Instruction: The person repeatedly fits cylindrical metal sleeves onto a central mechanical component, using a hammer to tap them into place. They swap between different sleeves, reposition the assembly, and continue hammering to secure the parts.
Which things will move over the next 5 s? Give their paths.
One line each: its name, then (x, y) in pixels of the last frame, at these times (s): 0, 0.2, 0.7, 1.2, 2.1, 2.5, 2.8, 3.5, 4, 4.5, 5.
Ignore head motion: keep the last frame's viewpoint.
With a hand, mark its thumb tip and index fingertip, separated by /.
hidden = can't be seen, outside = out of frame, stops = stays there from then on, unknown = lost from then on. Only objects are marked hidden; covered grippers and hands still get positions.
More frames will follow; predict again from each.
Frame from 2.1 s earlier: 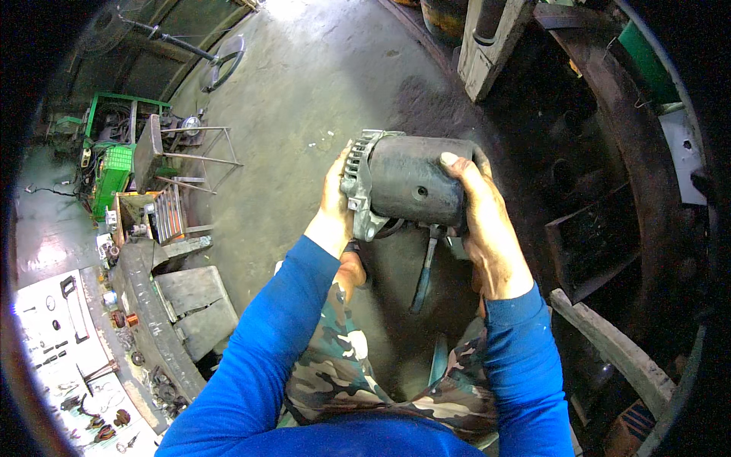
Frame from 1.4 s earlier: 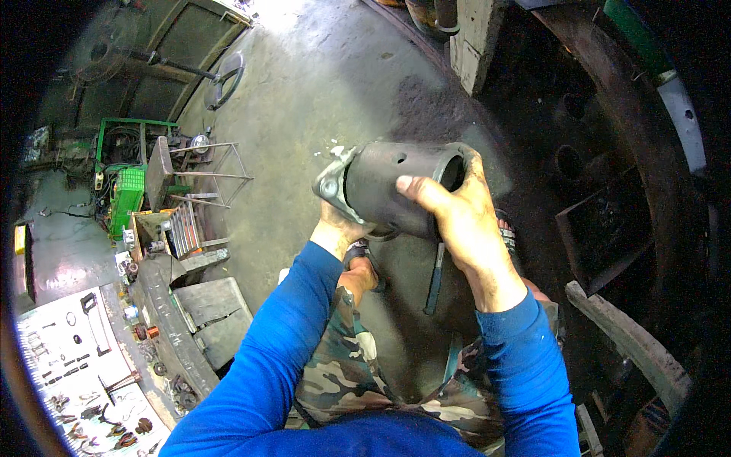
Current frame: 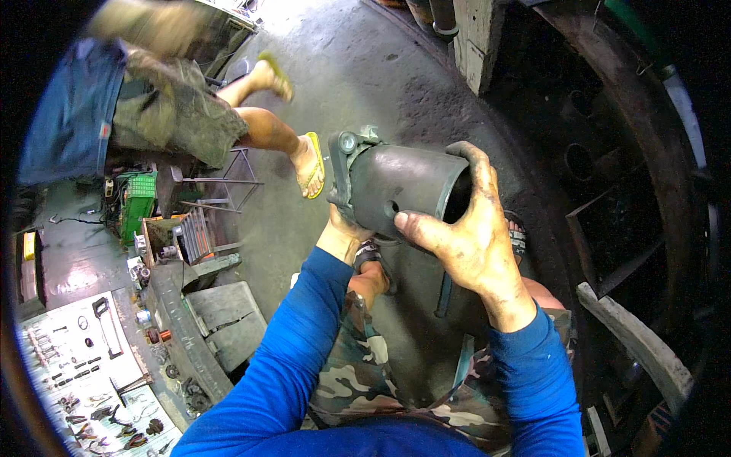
silver alternator housing with rotor: (346, 171) (342, 171) (354, 180) (364, 181) (363, 184) (369, 184) (370, 184) (395, 195) (374, 196) (355, 180) (365, 174)
dark metal sleeve with side holes: (409, 192) (409, 193) (441, 188) (493, 139) (539, 159) (545, 166) (602, 217) (456, 141) (412, 142) (417, 187) (395, 208)
left hand: (337, 160)/(375, 148) (330, 158)/(366, 147) (336, 167)/(366, 151) (348, 162)/(388, 157) (357, 170)/(387, 160) (349, 166)/(394, 159) (352, 165)/(396, 159) (388, 181)/(423, 167) (380, 171)/(411, 151) (350, 166)/(386, 150) (376, 172)/(415, 168)
right hand: (406, 222)/(454, 149) (404, 225)/(449, 149) (458, 216)/(485, 143) (588, 175)/(505, 123) (615, 217)/(556, 140) (596, 230)/(559, 177) (579, 235)/(548, 197) (428, 253)/(466, 144) (388, 225)/(435, 124) (381, 292)/(394, 129) (413, 255)/(409, 175)

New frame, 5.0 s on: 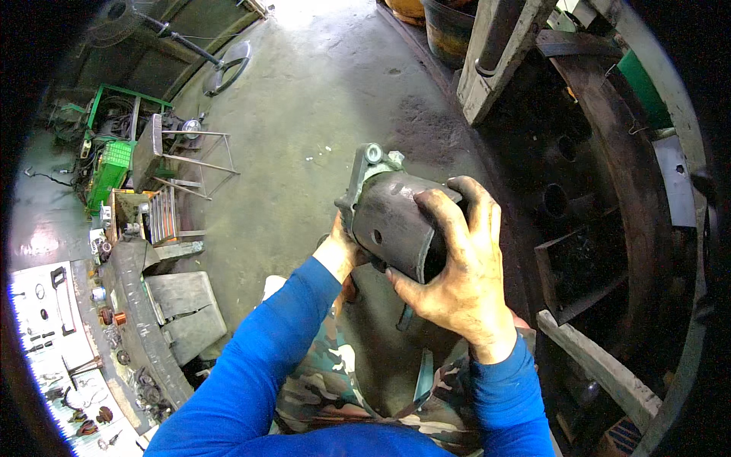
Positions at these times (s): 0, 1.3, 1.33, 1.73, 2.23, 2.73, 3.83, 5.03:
silver alternator housing with rotor: (362, 183) (358, 188) (364, 191) (370, 203) (352, 197) (347, 194) (372, 178) (429, 174)
dark metal sleeve with side holes: (402, 223) (405, 228) (410, 226) (433, 216) (422, 192) (417, 209) (367, 242) (372, 161)
left hand: (373, 183)/(411, 185) (352, 184)/(398, 183) (344, 178)/(398, 180) (371, 168)/(405, 166) (398, 198)/(409, 182) (368, 167)/(394, 162) (373, 232)/(382, 208) (408, 209)/(406, 175)
right hand: (409, 269)/(425, 194) (398, 276)/(427, 184) (404, 267)/(442, 175) (450, 206)/(459, 181) (420, 224)/(478, 154) (412, 256)/(467, 164) (340, 299)/(336, 245) (367, 201)/(380, 139)

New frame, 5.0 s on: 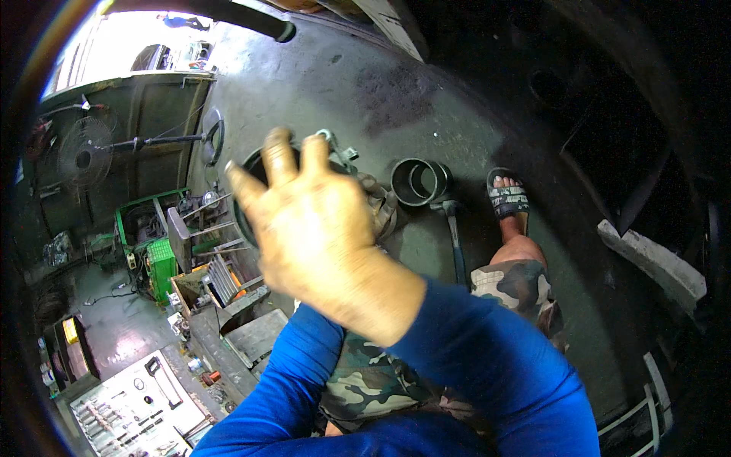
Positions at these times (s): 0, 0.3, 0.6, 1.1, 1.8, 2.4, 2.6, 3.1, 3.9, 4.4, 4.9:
silver alternator housing with rotor: (335, 154) (297, 208) (318, 198) (307, 203) (373, 181) (387, 185) (386, 184) (397, 177) (395, 180) (400, 182) (412, 178)
dark metal sleeve with side holes: (254, 189) (319, 175) (354, 178) (340, 184) (427, 172) hidden hidden hidden (433, 182) (442, 185) (448, 179)
left hand: (318, 203)/(324, 166) (274, 186)/(325, 159) (282, 177)/(336, 152) (270, 188)/(315, 158) (385, 168)/(341, 159) (414, 186)/(366, 157) (410, 186)/(365, 155) (419, 178)/(379, 147) (400, 185)/(384, 171) (408, 185)/(393, 176) (421, 199)/(397, 173)
right hand: (270, 220)/(250, 167) (326, 217)/(336, 111) (358, 172)/(381, 115) (344, 176)/(358, 116) (429, 163)/(438, 167) (430, 182)/(417, 188) (433, 182)/(422, 187) (438, 179)/(434, 185) (449, 166)/(418, 160) (441, 162)/(422, 160) (448, 161)/(428, 166)

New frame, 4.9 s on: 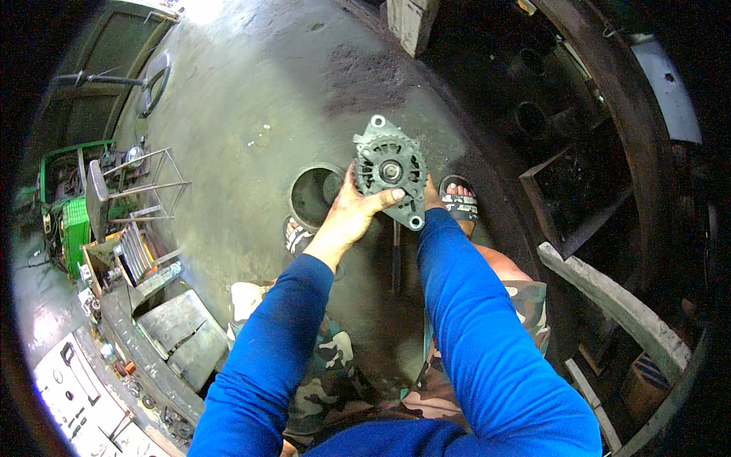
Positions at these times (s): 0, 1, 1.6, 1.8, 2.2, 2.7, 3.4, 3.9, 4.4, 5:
silver alternator housing with rotor: (391, 170) (345, 177) (352, 174) (352, 175) (349, 177) (350, 179) (361, 177) (385, 165) (387, 162) (389, 189)
dark metal sleeve with side holes: (410, 176) (428, 165) (431, 171) (430, 170) (429, 170) (422, 172) (397, 175) hidden hidden (383, 197)
left hand: (402, 195)/(370, 160) (384, 181)/(416, 171) (374, 172)/(405, 160) (373, 172)/(404, 160) (374, 173)/(406, 162) (378, 174)/(409, 164) (375, 180)/(406, 172) (358, 159)/(358, 151) (357, 156)/(356, 149) (363, 206)/(341, 174)
right hand: (413, 159)/(390, 159) (389, 208)/(393, 123) (400, 205)/(397, 127) (400, 205)/(398, 127) (395, 205)/(397, 128) (396, 208)/(398, 133) (387, 209)/(397, 129) (389, 177)/(425, 128) (387, 175)/(420, 128) (464, 238)/(479, 217)

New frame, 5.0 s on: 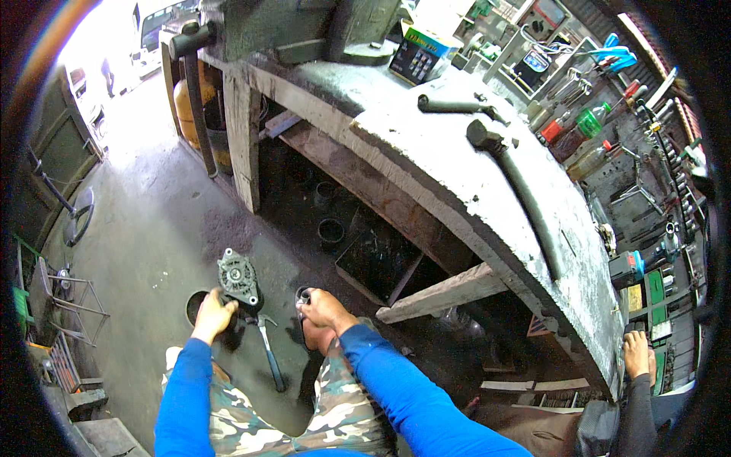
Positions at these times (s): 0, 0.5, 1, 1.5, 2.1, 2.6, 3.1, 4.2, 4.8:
wide thick-walled metal sleeve: (201, 307) (201, 307) (201, 307) (201, 307) (201, 307) (201, 307) (201, 307) (216, 263) (339, 192)
small sledgehammer: (514, 183) (498, 157) (421, 300) (393, 407) (415, 336) (547, 181) hidden hidden hidden
ball-peen hammer: (463, 107) (463, 107) (463, 107) (371, 140) (220, 223) (204, 266) (152, 255) (138, 262) (147, 261)
left hand: (233, 306)/(218, 290) (219, 304)/(212, 298) (310, 164)/(302, 132) (480, 134)/(462, 108) (194, 263)/(169, 240) (204, 291)/(189, 282) (166, 280)/(166, 287) (157, 276)/(159, 284) (165, 280)/(167, 287)
right hand: (295, 308)/(305, 297) (495, 159)/(523, 148) (440, 350)/(439, 328) (393, 430)/(389, 409) (398, 359)/(402, 346) (510, 218)/(521, 181) unknown

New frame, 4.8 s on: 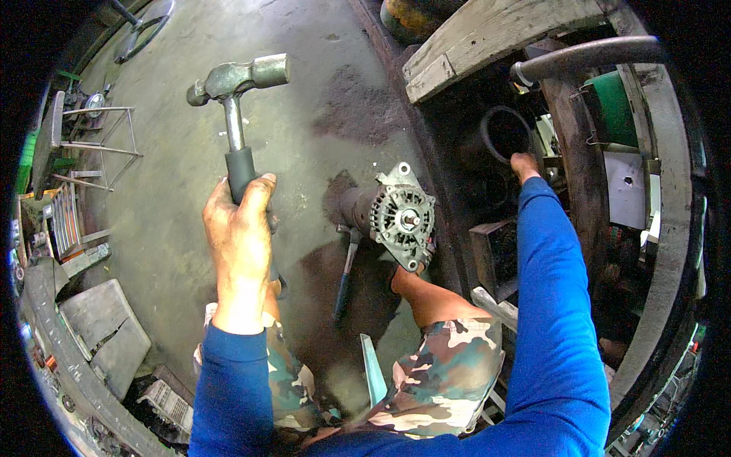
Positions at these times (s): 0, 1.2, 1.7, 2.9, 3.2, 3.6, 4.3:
silver alternator housing with rotor: (402, 217) (404, 218) (408, 219) (363, 225) (345, 221) (344, 218) (322, 212)
wide thick-walled metal sleeve: (501, 136) (529, 156) stops
ball-peen hammer: (235, 128) (355, 180) (357, 178) (319, 207) (307, 200) (307, 225) (297, 191)
left hand: (265, 177)/(263, 188) (377, 190)/(373, 195) (382, 196)/(378, 199) (341, 217)/(335, 219) (327, 211)/(325, 213) (330, 224)/(326, 231) (308, 212)/(287, 215)
right hand: (511, 152)/(515, 156) (419, 180)/(397, 184) (423, 182)/(403, 184) (373, 201)/(363, 199) (355, 199)/(350, 200) (356, 197)/(362, 205) (397, 255)/(404, 237)

